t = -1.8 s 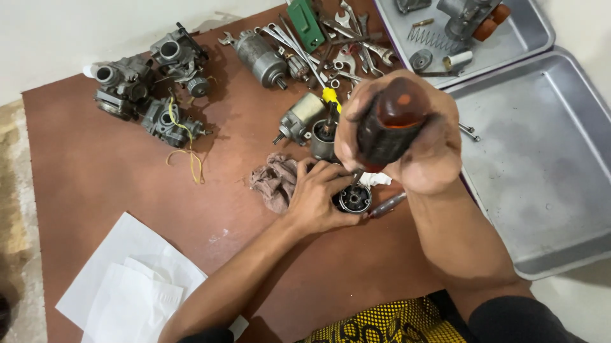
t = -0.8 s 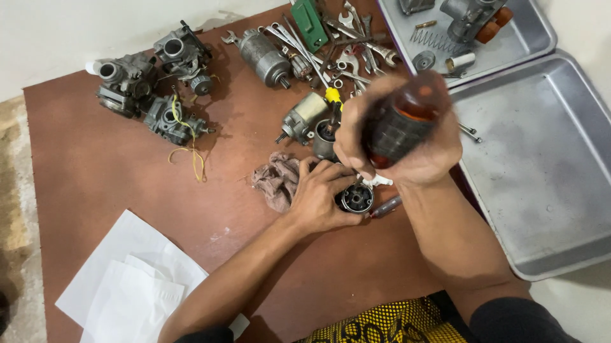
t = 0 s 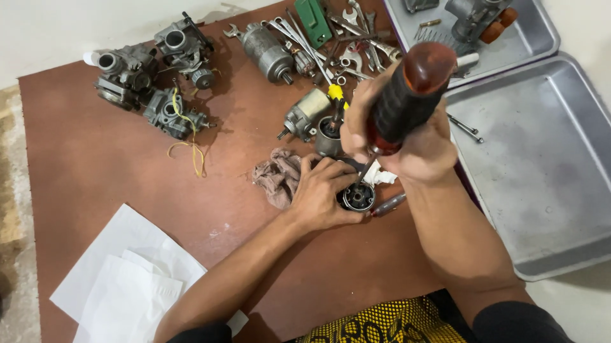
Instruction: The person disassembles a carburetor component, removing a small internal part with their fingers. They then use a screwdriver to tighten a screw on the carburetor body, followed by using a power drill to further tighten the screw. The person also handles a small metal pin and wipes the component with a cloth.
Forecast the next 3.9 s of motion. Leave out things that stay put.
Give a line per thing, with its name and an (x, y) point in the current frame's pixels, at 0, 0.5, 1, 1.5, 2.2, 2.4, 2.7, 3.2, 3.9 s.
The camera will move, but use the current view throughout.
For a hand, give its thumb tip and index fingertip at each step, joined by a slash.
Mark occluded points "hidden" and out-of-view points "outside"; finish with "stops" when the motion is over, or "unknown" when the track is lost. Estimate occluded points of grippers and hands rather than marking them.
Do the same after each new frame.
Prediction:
large screwdriver with red and black handle: (398, 116) (390, 115) (394, 114) (400, 118) (421, 124) (469, 108) (402, 119) (387, 145) (393, 149)
right hand: (403, 130)/(374, 91) (406, 125)/(343, 94) (381, 158)/(366, 100) (410, 140)/(365, 102) (426, 133)/(379, 105) (472, 124)/(430, 69) (393, 138)/(405, 93) (386, 161)/(396, 130) (374, 200)/(384, 192)

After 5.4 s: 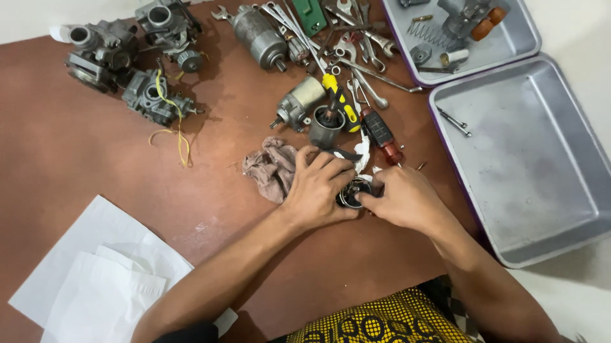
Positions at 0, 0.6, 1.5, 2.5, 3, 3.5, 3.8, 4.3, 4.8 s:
right hand: (362, 199)/(378, 200) (407, 158)/(406, 147) (391, 197)/(387, 188) (366, 195)/(363, 196) (366, 196)/(367, 199) (367, 197)/(366, 200) (365, 196)/(363, 197) (391, 169)/(413, 157) (405, 196)/(390, 186)

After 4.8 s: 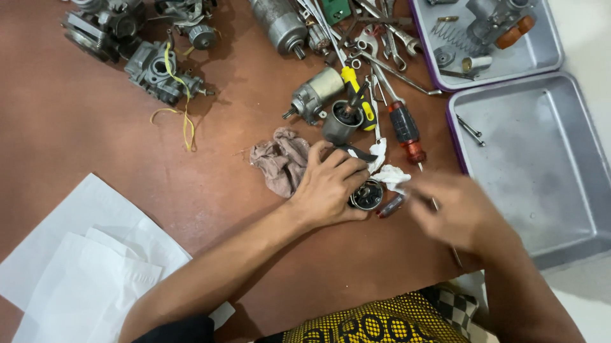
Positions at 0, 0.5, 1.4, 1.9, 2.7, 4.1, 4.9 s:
large screwdriver with red and black handle: (411, 144) (411, 144) (411, 144) (411, 144) (550, 111) (523, 142) (495, 157)
right hand: (416, 200)/(401, 188) (390, 215)/(387, 214) (385, 210)/(383, 209) (399, 185)/(400, 175) (523, 141)/(540, 114) (480, 167)/(494, 133) (430, 176)/(466, 142)

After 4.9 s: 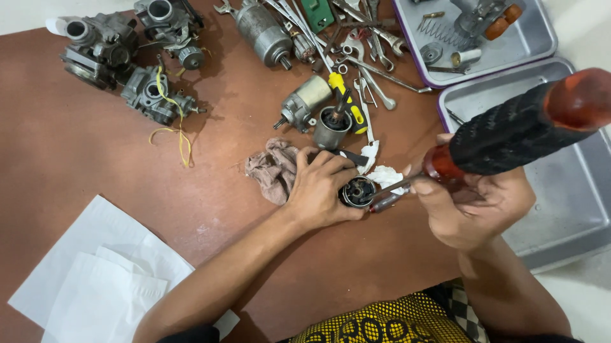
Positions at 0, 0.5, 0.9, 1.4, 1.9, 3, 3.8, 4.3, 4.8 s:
large screwdriver with red and black handle: (473, 154) (468, 142) (458, 144) (461, 141) (459, 150) (460, 139) (450, 96) (434, 147) (437, 146)
round metal housing with black interior: (358, 192) (358, 192) (358, 192) (349, 184) stops
left hand: (361, 210)/(357, 173) (361, 212)/(357, 172) (361, 211)/(356, 173) (356, 202)/(346, 164) stops
right hand: (416, 177)/(448, 141) (416, 169)/(435, 140) (408, 170)/(438, 145) (407, 165)/(434, 132) (405, 173)/(422, 136) (400, 161)/(428, 141) (404, 137)/(397, 139) (381, 177)/(390, 171) (390, 180)/(386, 167)

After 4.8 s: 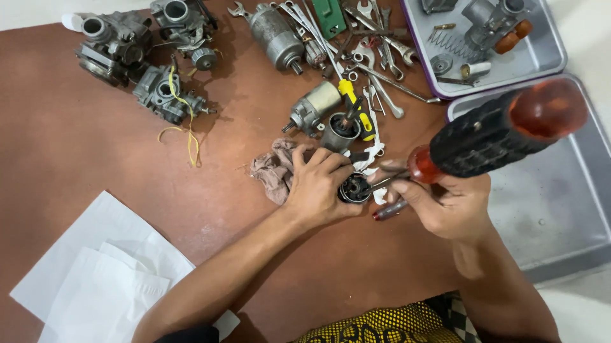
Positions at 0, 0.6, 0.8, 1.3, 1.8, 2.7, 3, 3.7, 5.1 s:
large screwdriver with red and black handle: (451, 154) (456, 175) (464, 172) (467, 151) (426, 151) (451, 155) (437, 148) (437, 105) (264, 118)
round metal housing with black interior: (355, 188) (355, 187) (357, 187) (356, 187) (355, 189) (354, 189) (352, 188) (335, 174) (269, 161)
left hand: (365, 204)/(353, 171) (366, 206)/(352, 171) (362, 206)/(354, 168) (366, 205)/(352, 168) (361, 206)/(352, 170) (359, 207)/(351, 169) (359, 205)/(349, 169) (358, 201)/(336, 151) (284, 179)/(264, 142)
right hand: (400, 185)/(397, 172) (383, 192)/(413, 181) (396, 185)/(464, 120) (470, 179)/(595, 116) (439, 192)/(504, 94) (495, 178)/(560, 98) (484, 159)/(542, 86) (462, 111)/outside (284, 147)/(285, 62)

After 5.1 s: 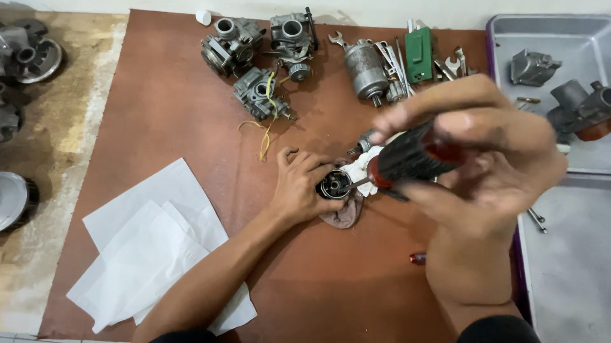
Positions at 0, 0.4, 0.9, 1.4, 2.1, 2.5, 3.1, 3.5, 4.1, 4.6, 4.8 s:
large screwdriver with red and black handle: (403, 162) (400, 180) (422, 164) (422, 181) (425, 180) (415, 176) (423, 176) (442, 159) (420, 173) (442, 170) (431, 166)
right hand: (402, 188)/(453, 129) (449, 203)/(479, 162) (435, 184)/(493, 129) (436, 199)/(477, 165) (448, 201)/(490, 147) (446, 200)/(479, 145) (451, 201)/(546, 140) (446, 169)/(543, 121) (431, 199)/(491, 138) (458, 159)/(525, 117) (434, 192)/(502, 109)

